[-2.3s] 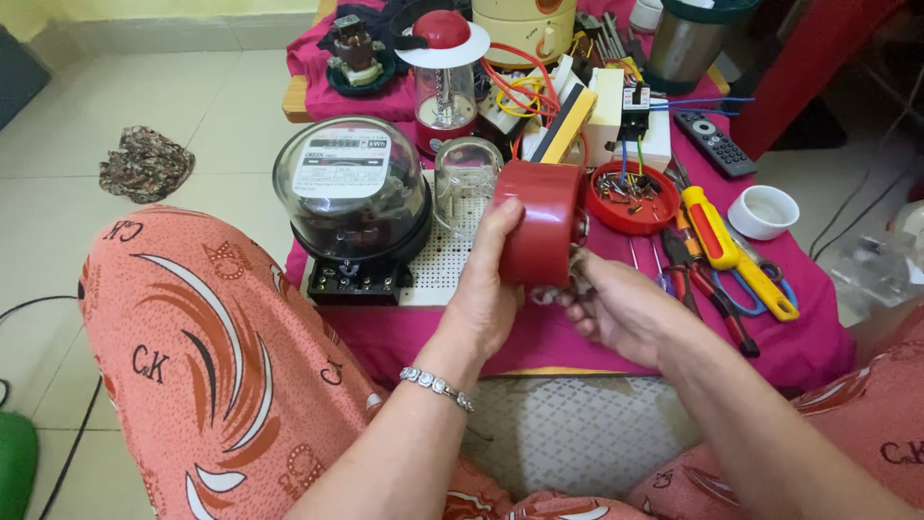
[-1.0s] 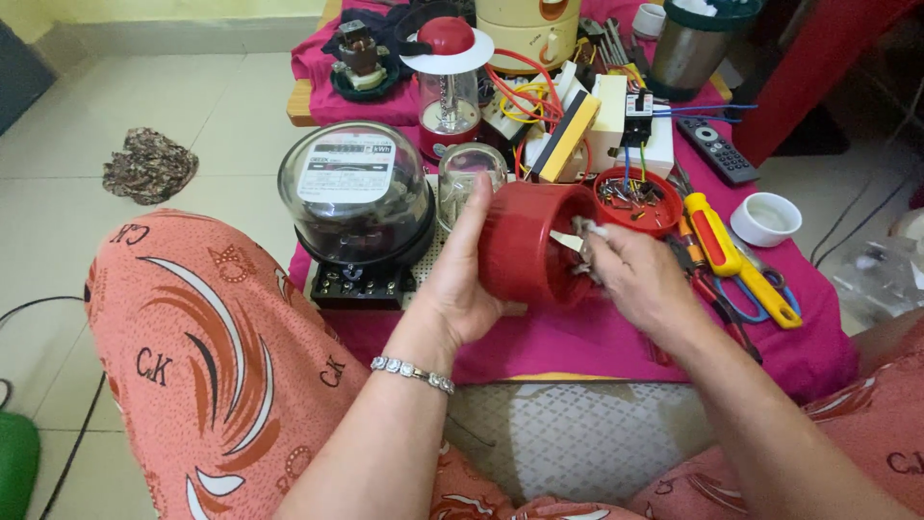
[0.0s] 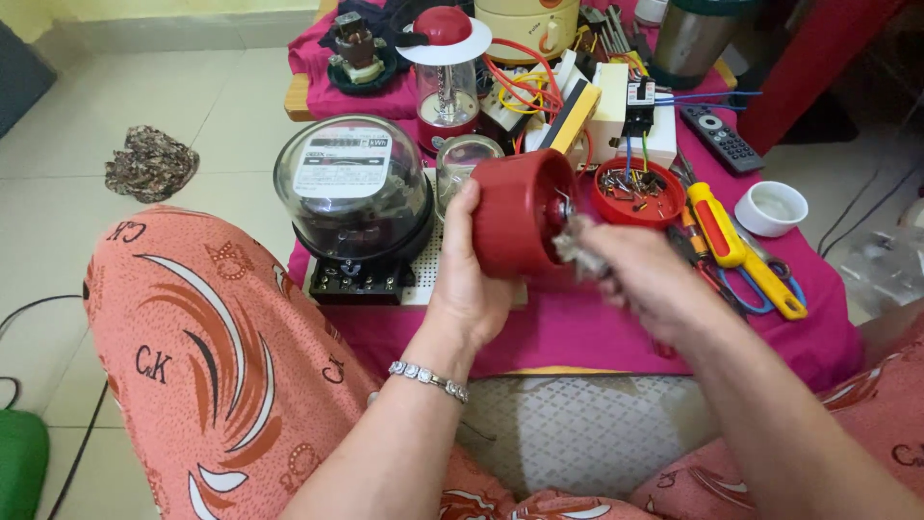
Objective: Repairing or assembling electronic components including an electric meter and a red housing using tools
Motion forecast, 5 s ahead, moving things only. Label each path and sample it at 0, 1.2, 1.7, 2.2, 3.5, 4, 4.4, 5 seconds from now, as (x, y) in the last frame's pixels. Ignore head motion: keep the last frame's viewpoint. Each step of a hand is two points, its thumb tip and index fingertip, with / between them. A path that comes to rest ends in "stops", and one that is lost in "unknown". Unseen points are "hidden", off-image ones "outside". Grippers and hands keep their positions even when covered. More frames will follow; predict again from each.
red blender blade housing: (523, 215) (528, 232) (530, 227) (551, 240) (543, 238) (538, 233) (542, 233) (549, 235)
small grey-white cleaning rag: (580, 250) (564, 217) (600, 208) (611, 235) (600, 234) (595, 220) (606, 230) (606, 243)
left hand: (471, 171)/(506, 175) (478, 195)/(529, 192) (473, 192)/(523, 190) (524, 184)/(524, 194) (518, 178)/(524, 196) (506, 175)/(517, 195) (522, 183)/(520, 201) (521, 184)/(520, 183)
right hand: (578, 224)/(577, 250) (572, 251)/(558, 225) (598, 221)/(599, 186) (597, 223)/(600, 211) (580, 235)/(574, 235) (593, 229)/(590, 210) (569, 247)/(577, 213) (602, 215)/(613, 204)

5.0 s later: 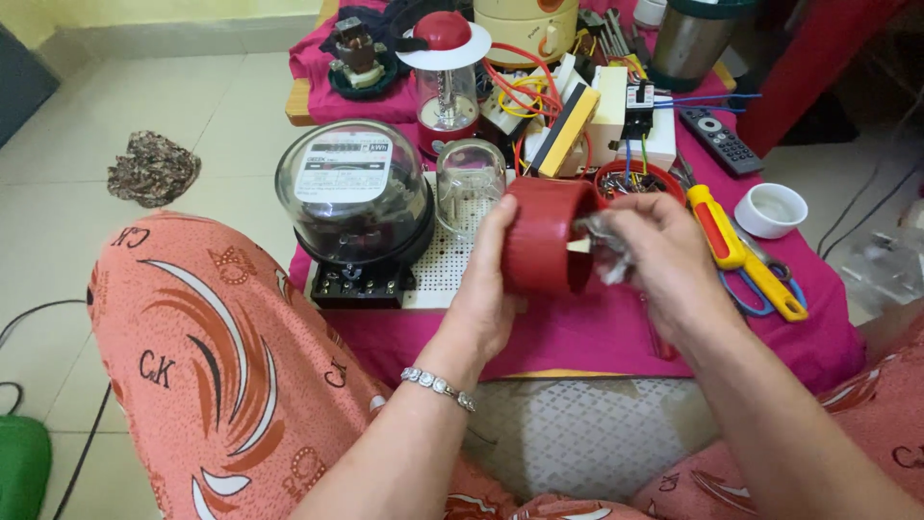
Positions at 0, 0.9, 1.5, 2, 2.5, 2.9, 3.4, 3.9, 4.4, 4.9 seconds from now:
red blender blade housing: (550, 237) (544, 238) (544, 225) (545, 226) (528, 221) (526, 219) (523, 223) (534, 238) (562, 255) (569, 259)
small grey-white cleaning rag: (606, 244) (579, 219) (642, 173) (614, 211) (587, 249) (565, 269) (559, 248) (550, 241) (605, 195) (617, 203)
left hand: (522, 186)/(521, 184) (480, 205)/(557, 212) (480, 205)/(574, 213) (476, 196)/(547, 198) (481, 183)/(509, 195) (484, 178)/(503, 187) (487, 188)/(506, 197) (485, 208)/(541, 205) (506, 212)/(556, 226) (517, 214)/(573, 235)
right hand: (603, 217)/(613, 206) (577, 216)/(568, 189) (678, 163)/(664, 154) (609, 210)/(613, 194) (573, 266)/(583, 227) (560, 262)/(556, 265) (556, 234)/(550, 247) (545, 266)/(551, 198) (610, 204)/(604, 183) (608, 221)/(606, 187)

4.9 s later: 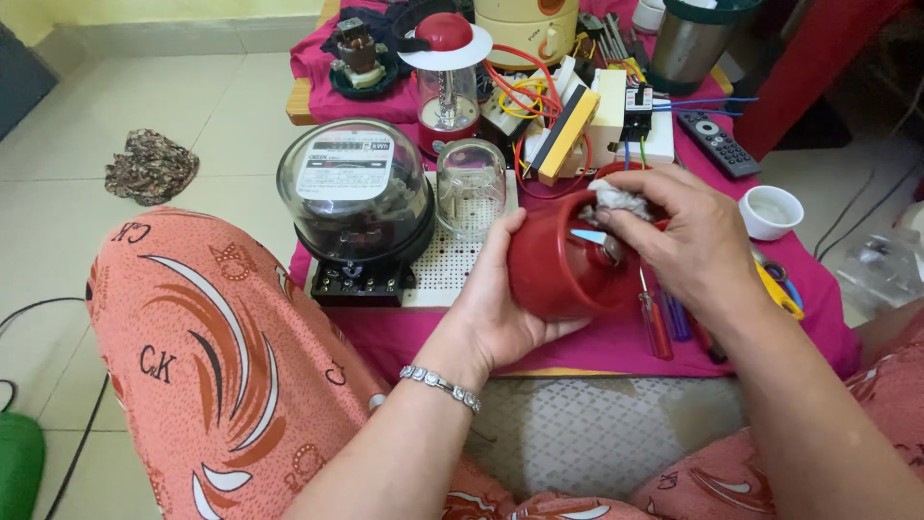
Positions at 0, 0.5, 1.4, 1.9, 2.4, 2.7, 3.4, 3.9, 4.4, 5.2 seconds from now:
red blender blade housing: (570, 257) (574, 275) (583, 251) (539, 234) (567, 255) (575, 258) (579, 264) (582, 269) (587, 273) (572, 253)
small grey-white cleaning rag: (618, 202) (623, 220) (642, 207) (619, 218) (621, 204) (611, 208) (622, 211) (628, 218) (633, 222) (629, 236)
left hand: (519, 212)/(575, 234) (495, 188)/(590, 229) (504, 206)/(604, 241) (463, 185)/(534, 213) (489, 202)/(582, 236) (500, 202)/(595, 247) (530, 207)/(587, 259) (535, 212)/(585, 267) (536, 216)/(601, 277) (514, 202)/(573, 248)
right hand: (609, 219)/(608, 186) (616, 239)/(610, 209) (640, 227)/(637, 206) (611, 221)/(612, 223) (620, 214)/(620, 190) (627, 235)/(601, 215) (615, 218)/(611, 212) (614, 226)/(618, 223) (620, 221)/(622, 228) (612, 255)/(608, 235)

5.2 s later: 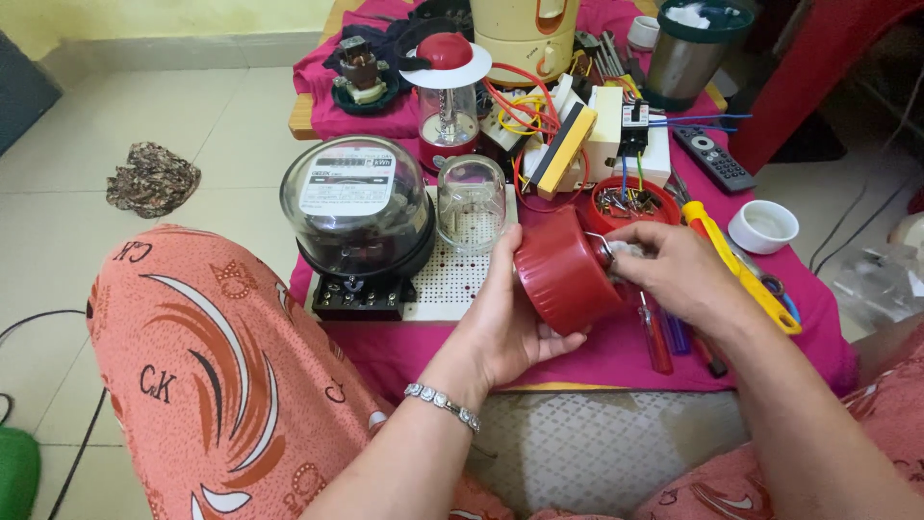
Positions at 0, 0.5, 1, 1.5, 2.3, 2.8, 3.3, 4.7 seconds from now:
red blender blade housing: (569, 269) (582, 291) (581, 282) (571, 265) (553, 254) (550, 276) (558, 271) (554, 262)
small grey-white cleaning rag: (625, 251) (626, 242) (625, 246) (612, 266) (591, 298) (615, 252) hidden (592, 303)
left hand: (512, 219)/(570, 263) (530, 233)/(590, 299) (530, 224)/(577, 277) (547, 232)/(533, 214) (532, 223)/(539, 194) (525, 209)/(543, 237) (545, 237)/(538, 199) (545, 238)/(530, 197)
right hand: (608, 271)/(604, 250) (602, 255)/(607, 239) (607, 251)/(605, 241) (586, 245)/(577, 272) (580, 256)/(578, 292) (600, 258)/(584, 248) (575, 261)/(570, 293) (572, 278)/(572, 296)

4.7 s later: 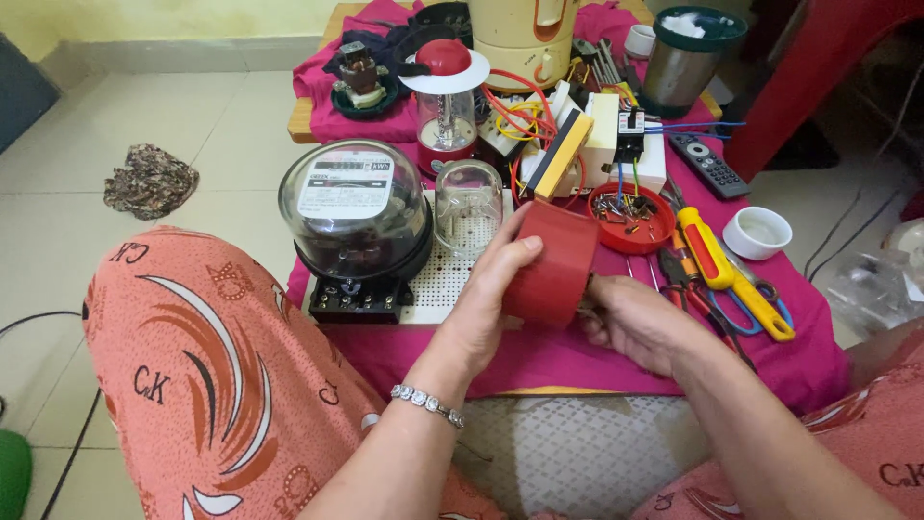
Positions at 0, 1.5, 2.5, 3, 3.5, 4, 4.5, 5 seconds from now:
red blender blade housing: (552, 263) (550, 259) (555, 261) (548, 247) (541, 246) (520, 239) (523, 236) (543, 243)
small grey-white cleaning rag: (589, 305) (606, 256) (602, 270) (585, 304) (578, 295) (573, 285) (576, 252) (607, 221)
left hand: (543, 239)/(528, 199) (518, 201)/(527, 221) (527, 231)/(555, 213) (533, 211)/(522, 177) (518, 220)/(526, 215) (487, 212)/(510, 213) (455, 206)/(520, 220) (478, 204)/(543, 232)
right hand: (569, 280)/(570, 298) (603, 257)/(593, 280) (600, 262)/(586, 276) (563, 273)/(558, 293) (564, 264)/(557, 298) (564, 269)/(565, 286) (586, 228)/(573, 220) (602, 233)/(610, 206)

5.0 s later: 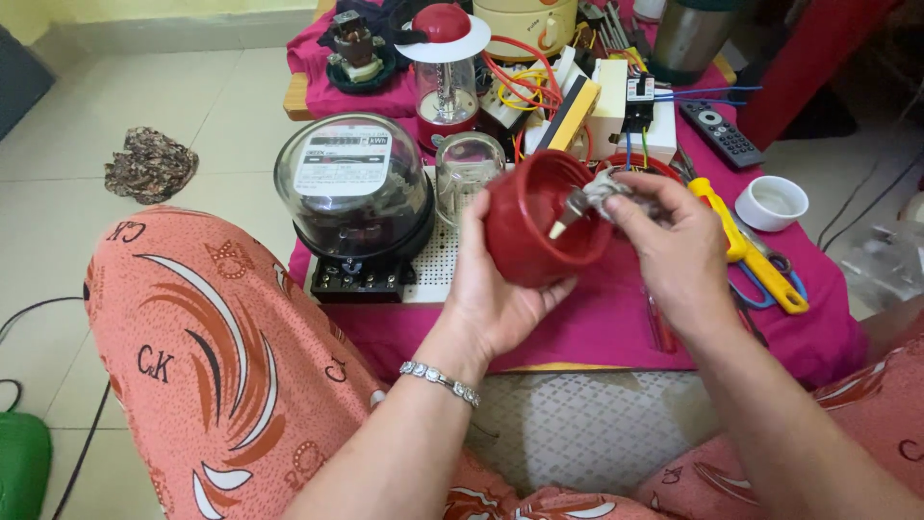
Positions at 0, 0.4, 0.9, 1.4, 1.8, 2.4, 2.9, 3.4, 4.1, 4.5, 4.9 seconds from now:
red blender blade housing: (546, 218) (556, 221) (527, 216) (565, 253) (567, 248) (566, 223) (576, 236) (572, 235) (585, 258) (554, 232) (590, 264)
small grey-white cleaning rag: (612, 194) (622, 192) (567, 230) (601, 198) (607, 199) (621, 199) (618, 184) (614, 195) (619, 202) (575, 217) (608, 210)
left hand: (477, 177)/(545, 207) (482, 182)/(558, 216) (454, 180)/(534, 202) (551, 193)/(542, 210) (571, 202)/(553, 219) (513, 187)/(511, 172) (596, 238)/(549, 180) (502, 166)/(518, 197) (596, 234)/(551, 185) (583, 219)/(520, 168) (614, 277)/(570, 187)
right hand: (606, 207)/(615, 178) (622, 201)/(626, 198) (561, 245)/(564, 218) (604, 212)/(599, 180) (608, 207)/(603, 185) (631, 190)/(621, 185) (627, 189)/(616, 173) (597, 202)/(601, 165) (608, 207)/(606, 190) (587, 219)/(573, 193) (617, 198)/(606, 193)

